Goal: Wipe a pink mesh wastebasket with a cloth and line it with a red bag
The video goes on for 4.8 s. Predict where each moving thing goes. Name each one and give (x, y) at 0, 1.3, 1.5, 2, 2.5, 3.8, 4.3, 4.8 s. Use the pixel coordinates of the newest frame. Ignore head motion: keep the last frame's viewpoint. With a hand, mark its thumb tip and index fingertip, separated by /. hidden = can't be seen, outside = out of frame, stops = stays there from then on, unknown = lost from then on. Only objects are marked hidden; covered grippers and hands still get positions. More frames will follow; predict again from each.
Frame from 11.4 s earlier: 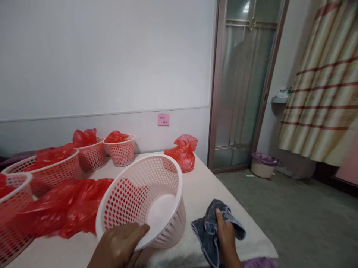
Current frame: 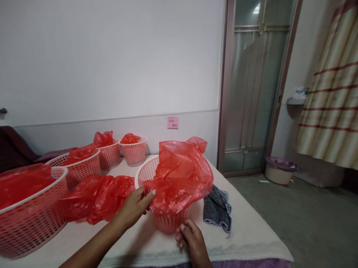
pink mesh wastebasket: (167, 208) (157, 209) (155, 217) (160, 203) (159, 203) (137, 225) (138, 225) (139, 224)
red plastic bag: (180, 177) (172, 200) (169, 200) (167, 216) (168, 205) (159, 218) (161, 216) (162, 215)
left hand: (157, 190)/(151, 200) (132, 219)/(137, 210) (160, 202)/(171, 191) (158, 221)/(157, 215) unknown
right hand: (181, 222)/(179, 226) (197, 194)/(198, 190) (195, 194)/(197, 190) (197, 190)/(200, 184) (195, 188)/(198, 181) (187, 195)/(192, 176) (189, 196)/(181, 178) (191, 195)/(185, 178)

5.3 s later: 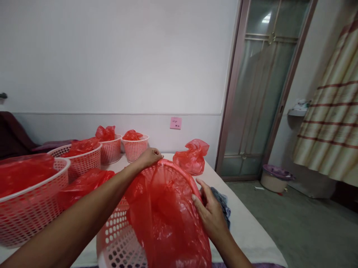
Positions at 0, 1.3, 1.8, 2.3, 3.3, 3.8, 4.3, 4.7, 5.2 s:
pink mesh wastebasket: (145, 222) (160, 211) (157, 199) (159, 198) stops
red plastic bag: (168, 214) (169, 199) (166, 189) (161, 187) (162, 175) stops
left hand: (164, 155)/(159, 160) (127, 176)/(130, 175) (125, 156)/(125, 158) (125, 174)/(122, 180) (137, 173)/(133, 183) (133, 190)/(134, 189) (140, 196)/(141, 198) (141, 195)/(140, 196) (146, 202)/(144, 202)

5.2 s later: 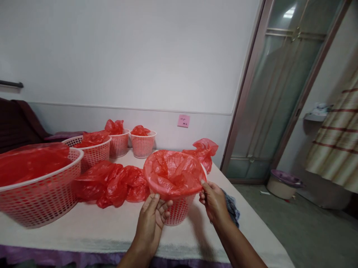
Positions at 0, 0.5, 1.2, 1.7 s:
pink mesh wastebasket: (175, 194) (175, 193) (172, 192) (167, 205)
red plastic bag: (175, 174) (175, 173) (173, 184) (167, 203)
left hand: (159, 197)/(158, 197) (159, 194)/(159, 194) (138, 169)/(140, 173) (133, 191)/(134, 191)
right hand: (201, 178)/(203, 184) (202, 182)/(203, 185) (204, 200)/(200, 201) (207, 221)/(201, 218)

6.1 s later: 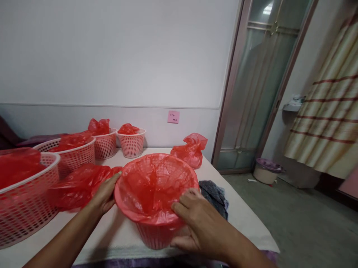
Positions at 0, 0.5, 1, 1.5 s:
pink mesh wastebasket: (157, 204) (156, 203) (186, 176) (197, 163)
red plastic bag: (157, 188) (156, 191) (191, 158) (201, 150)
left hand: (126, 174)/(130, 175) (121, 182)/(126, 180) (140, 192)/(141, 197) (146, 213)/(145, 218)
right hand: (171, 246)/(174, 221) (189, 212)/(187, 214) (214, 177)/(213, 180) (209, 164)/(209, 164)

